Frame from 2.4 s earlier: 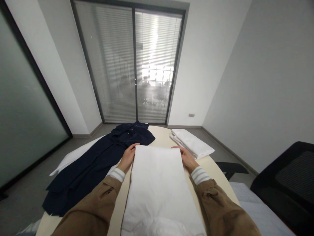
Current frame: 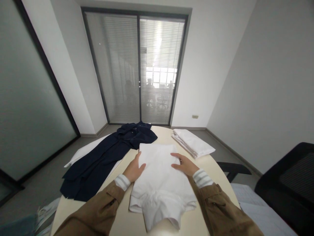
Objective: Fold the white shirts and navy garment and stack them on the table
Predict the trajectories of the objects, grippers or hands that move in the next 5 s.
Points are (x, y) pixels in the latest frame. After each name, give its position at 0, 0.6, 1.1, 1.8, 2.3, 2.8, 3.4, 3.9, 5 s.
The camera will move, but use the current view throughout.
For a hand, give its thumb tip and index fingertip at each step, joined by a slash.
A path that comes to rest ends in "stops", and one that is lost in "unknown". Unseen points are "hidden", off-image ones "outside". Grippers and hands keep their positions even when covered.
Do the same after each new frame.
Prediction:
white shirt: (160, 181) (160, 170) (159, 164) stops
left hand: (145, 164)/(142, 152) (145, 155)/(145, 145) (143, 158)/(139, 149) (144, 167)/(146, 157) (147, 171)/(145, 160) (145, 178)/(146, 161) (147, 166)/(142, 152) (145, 164)/(144, 155) (151, 184)/(148, 187)
right hand: (173, 165)/(171, 154) (173, 158)/(172, 147) (174, 157)/(176, 148) (174, 170)/(172, 158) (174, 175)/(172, 156) (176, 183)/(173, 155) (175, 171)/(172, 158) (179, 165)/(176, 158) (163, 184)/(161, 183)

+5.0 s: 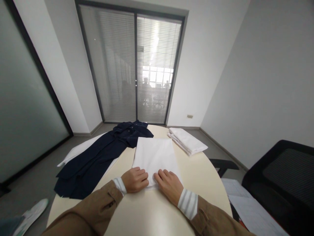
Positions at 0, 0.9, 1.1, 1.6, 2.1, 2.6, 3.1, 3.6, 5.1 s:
left hand: (147, 180)/(144, 183) (151, 174)/(151, 173) (162, 178)/(162, 166) (171, 188)/(168, 169) (169, 185)/(165, 168) (155, 180)/(152, 164) (155, 171)/(151, 163) (148, 154)/(145, 146) (144, 152)/(142, 146)
right hand: (159, 179)/(157, 178) (166, 186)/(159, 183) (166, 178)/(166, 173) (143, 156)/(145, 144) (148, 147)/(153, 140) (152, 147)/(157, 141) (158, 145)/(161, 142) (153, 150)/(155, 143) (163, 149)/(167, 144)

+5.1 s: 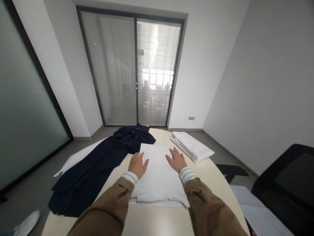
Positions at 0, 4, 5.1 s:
left hand: (147, 160)/(143, 153) (142, 156)/(141, 154) (156, 169)/(151, 158)

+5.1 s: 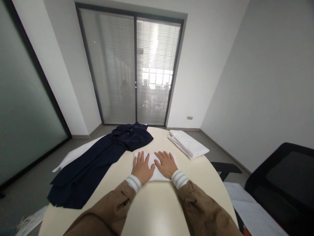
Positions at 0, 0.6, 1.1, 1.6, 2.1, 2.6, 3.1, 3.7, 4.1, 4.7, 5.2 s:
white shirt: (155, 168) (154, 165) (155, 164) (155, 163) (155, 165) (170, 151) (188, 130) (189, 139) stops
left hand: (153, 164)/(148, 154) (150, 159)/(146, 152) (139, 152)/(137, 146) (138, 147)/(138, 143) (137, 146)/(138, 146) (141, 154)/(141, 149) (142, 159)/(143, 153) (142, 160)/(144, 153) (142, 160)/(145, 155) (132, 154)/(132, 148) (122, 151)/(123, 150)
right hand: (155, 160)/(155, 153) (159, 156)/(160, 152) (167, 153)/(171, 147) (171, 153)/(170, 149) (169, 158)/(166, 153) (184, 146)/(183, 142) (197, 134)/(198, 132) (198, 140)/(205, 136) (180, 134)/(184, 131) (169, 145)/(169, 141) (165, 156)/(164, 153)

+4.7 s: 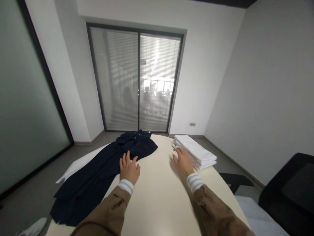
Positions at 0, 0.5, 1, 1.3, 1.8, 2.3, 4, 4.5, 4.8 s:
navy buttoned garment: (101, 172) (104, 171) (116, 170) (125, 172) (137, 178) (148, 185) hidden (160, 189) (160, 189)
left hand: (137, 165)/(137, 159) (126, 162)/(127, 160) (146, 161)/(148, 161) (161, 187)/(163, 182) (168, 213)/(168, 192) outside/(186, 227) (156, 200)/(158, 188) (154, 202)/(153, 181) (156, 206)/(157, 184)
right hand: (175, 156)/(174, 151) (171, 167)/(169, 164) (166, 171)/(164, 159) (162, 172)/(158, 168) (174, 165)/(171, 163) (161, 176)/(162, 165) unknown

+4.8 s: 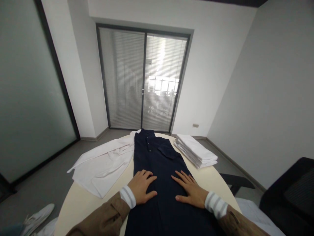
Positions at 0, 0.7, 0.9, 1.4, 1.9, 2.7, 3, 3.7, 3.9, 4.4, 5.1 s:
left hand: (156, 196)/(158, 177) (155, 186)/(154, 170) (155, 185)/(153, 169) (154, 180)/(153, 168) (153, 181)/(153, 169) (157, 182)/(157, 169) (156, 176)/(157, 168) (159, 168)/(157, 165) (158, 166)/(156, 164) (157, 164)/(157, 164) (160, 176)/(159, 163)
right hand: (178, 198)/(172, 176) (178, 157)/(180, 157) (177, 158)/(178, 159) (169, 156)/(164, 152) (158, 163)/(153, 153) (163, 183)/(168, 182) (158, 189)/(160, 181) (166, 233)/(160, 213) (166, 233)/(160, 222) (167, 229)/(164, 226) (163, 162)/(162, 160)

